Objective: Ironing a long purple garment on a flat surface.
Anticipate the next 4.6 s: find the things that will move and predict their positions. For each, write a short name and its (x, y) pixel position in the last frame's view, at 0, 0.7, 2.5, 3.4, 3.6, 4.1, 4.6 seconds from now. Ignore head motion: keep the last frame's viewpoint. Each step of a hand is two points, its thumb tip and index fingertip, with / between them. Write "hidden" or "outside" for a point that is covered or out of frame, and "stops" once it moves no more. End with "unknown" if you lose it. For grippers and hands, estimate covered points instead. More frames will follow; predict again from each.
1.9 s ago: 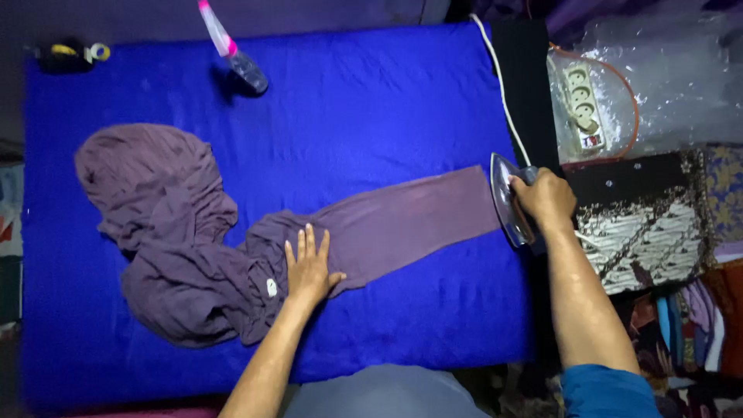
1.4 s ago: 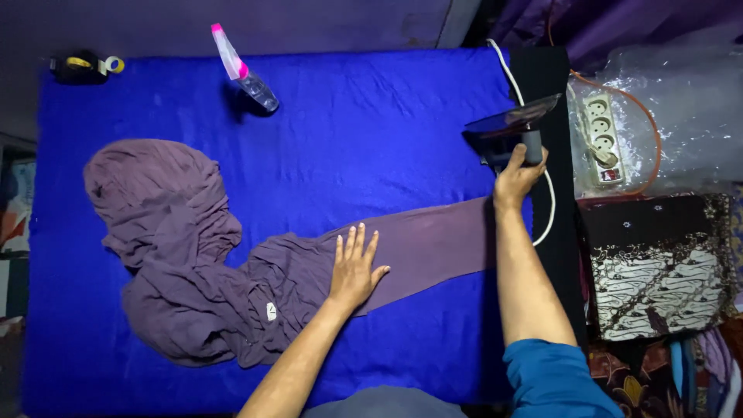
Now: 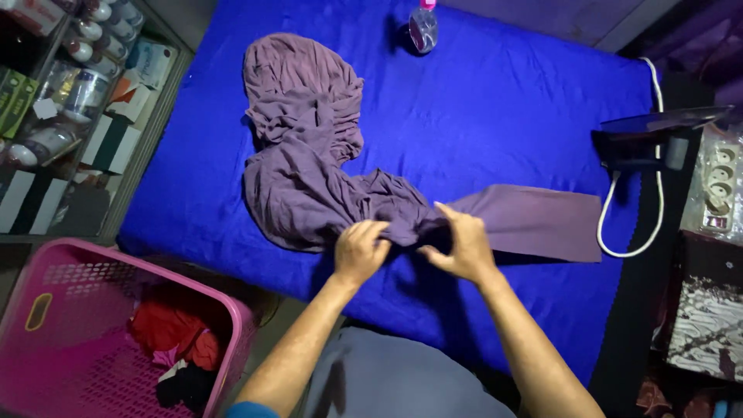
long purple garment: (342, 197) (367, 163) (432, 132) (390, 185) (401, 194) (375, 184) (378, 185)
left hand: (385, 238)/(386, 225) (434, 192)/(440, 149) (355, 127)/(399, 104) (277, 153)/(277, 143) (304, 163)/(305, 153) (272, 199)/(267, 189) (263, 182)/(247, 178)
right hand: (420, 248)/(435, 202) (513, 210)/(516, 194) (466, 207)/(495, 182) (512, 183)/(515, 161) (439, 173)/(445, 150) (346, 134)/(351, 129) (345, 143)/(341, 134)

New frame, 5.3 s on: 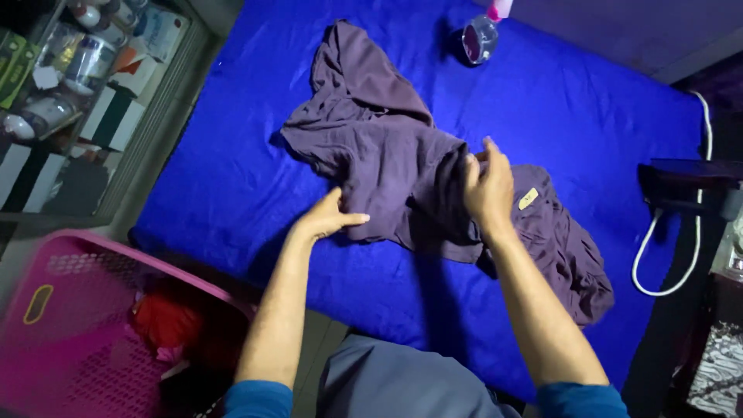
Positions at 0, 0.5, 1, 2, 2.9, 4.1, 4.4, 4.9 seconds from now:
long purple garment: (430, 192) (431, 185) (418, 191) (399, 201) (400, 188) (419, 151) (423, 151) (418, 159)
left hand: (363, 213)/(351, 193) (301, 187)/(289, 171) (396, 241)/(399, 217) (379, 123)/(383, 103) (389, 124)/(392, 110) (403, 219)/(398, 201) (389, 225)/(389, 211) (358, 245)/(362, 250)
right hand: (468, 161)/(474, 152) (359, 244)/(357, 222) (462, 244)/(491, 228) (512, 210)/(529, 195) (491, 265)/(490, 264) (501, 222)/(506, 212) (624, 146)/(631, 140) (481, 237)/(479, 240)

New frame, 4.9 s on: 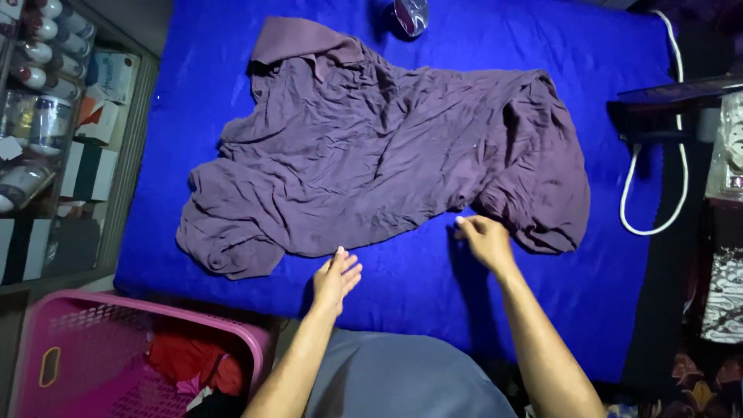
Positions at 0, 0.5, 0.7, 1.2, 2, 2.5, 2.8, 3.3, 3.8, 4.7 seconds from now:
long purple garment: (383, 151) (387, 150) (388, 147) (386, 158) (381, 166) (384, 159) (372, 152) (367, 156) (380, 169) (372, 167)
left hand: (340, 249)/(348, 252) (335, 228)/(343, 230) (317, 230)/(327, 224) (315, 223)/(318, 216) (256, 238)/(271, 220) (227, 230)/(236, 217) (249, 231)/(258, 220) (252, 240)/(260, 232) (250, 244)/(250, 237) (247, 246)/(243, 238)
right hand: (460, 217)/(461, 220) (453, 198)/(452, 207) (484, 195)/(477, 198) (524, 236)/(513, 232) (504, 239)/(493, 240) (566, 173)/(576, 152) (456, 205)/(455, 201) (373, 200)/(368, 188) (381, 270)/(384, 265) (408, 187)/(423, 189)

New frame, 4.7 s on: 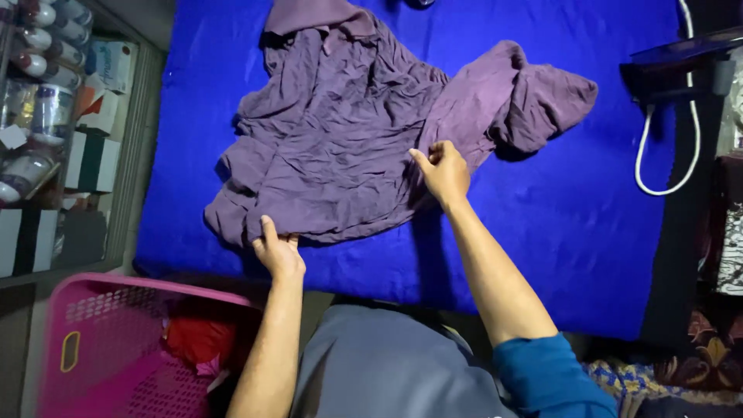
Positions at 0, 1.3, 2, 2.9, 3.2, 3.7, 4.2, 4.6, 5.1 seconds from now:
long purple garment: (383, 134) (394, 140) (380, 138) (407, 143) (465, 123) (447, 157) (429, 160) (414, 167) (455, 73)
left hand: (263, 219)/(258, 213) (360, 246)/(356, 234) (319, 236)/(321, 248) (437, 206)/(435, 204) (467, 164)/(465, 162) (456, 260)/(443, 246) (450, 185)/(447, 179) (459, 115)/(469, 89) outside
right hand: (420, 151)/(435, 153) (464, 175)/(483, 170) (482, 117)/(496, 122) (581, 213)/(575, 217) (732, 198)/(732, 172) (645, 299)/(650, 293) (617, 218)/(622, 214) (559, 149)/(576, 114) (652, 30)/outside

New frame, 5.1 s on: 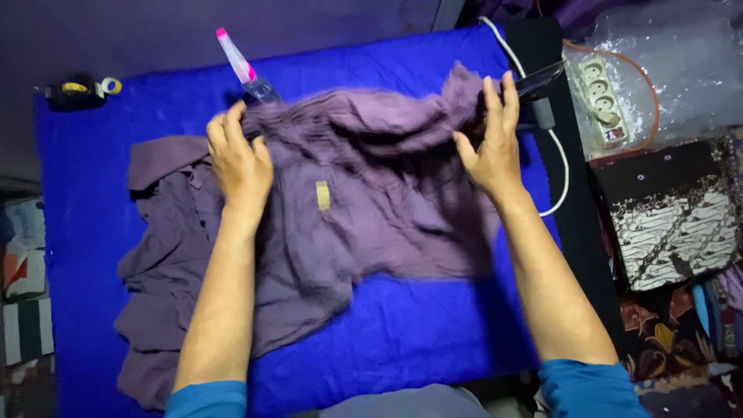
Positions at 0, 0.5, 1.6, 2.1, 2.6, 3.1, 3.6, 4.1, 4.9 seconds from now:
long purple garment: (308, 215) (290, 201) (300, 218) (329, 223) (348, 250) (343, 254) (342, 247) (341, 253) (337, 244)
left hand: (260, 148)/(246, 117) (340, 263)/(324, 245) (414, 258)/(407, 248) (418, 300)/(416, 298) (434, 351)/(430, 341) (470, 293)/(474, 284) (481, 336)/(476, 326) (488, 347)/(479, 336) (465, 306)/(455, 301)
right hand: (461, 135)/(485, 86) (442, 229)/(450, 219) (473, 259)/(483, 253) (533, 273)/(545, 278) (576, 319)/(582, 310) (523, 290)/(528, 283) (538, 288)/(544, 288) (573, 284)/(566, 283) (562, 286)/(561, 283)

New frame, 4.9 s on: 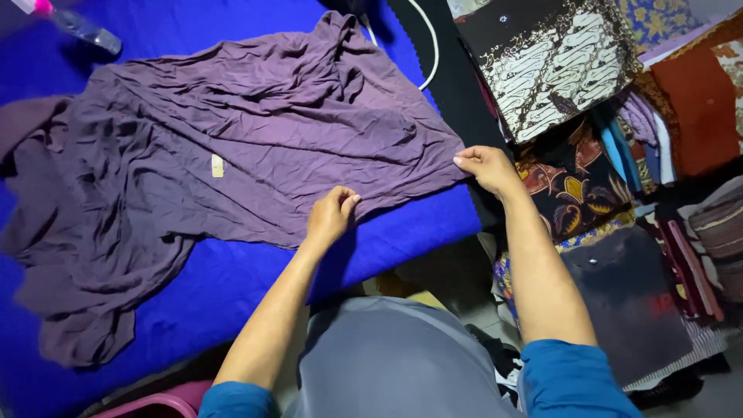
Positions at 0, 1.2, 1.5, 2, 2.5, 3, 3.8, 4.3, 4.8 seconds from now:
long purple garment: (221, 168) (233, 172) (238, 172) (242, 164) (235, 175) (240, 179) stops
dark electric iron with white cord: (346, 5) (346, 5) (346, 5) (346, 5) (346, 5) (346, 5) outside outside outside
left hand: (357, 196)/(351, 196) (372, 260)/(370, 252) (420, 178)/(423, 173) (436, 136)/(439, 136) (419, 149)/(427, 139) (394, 147)/(394, 134) (368, 69)/(358, 51) (366, 67)/(351, 50) (355, 32)/(350, 25)
right hand: (457, 159)/(459, 158) (477, 212)/(480, 212) (473, 215)/(477, 215) (476, 217)/(480, 216) (476, 191)/(486, 192) (444, 70)/(446, 72) (356, 16)/(369, 8) outside (379, 64)/(379, 52)

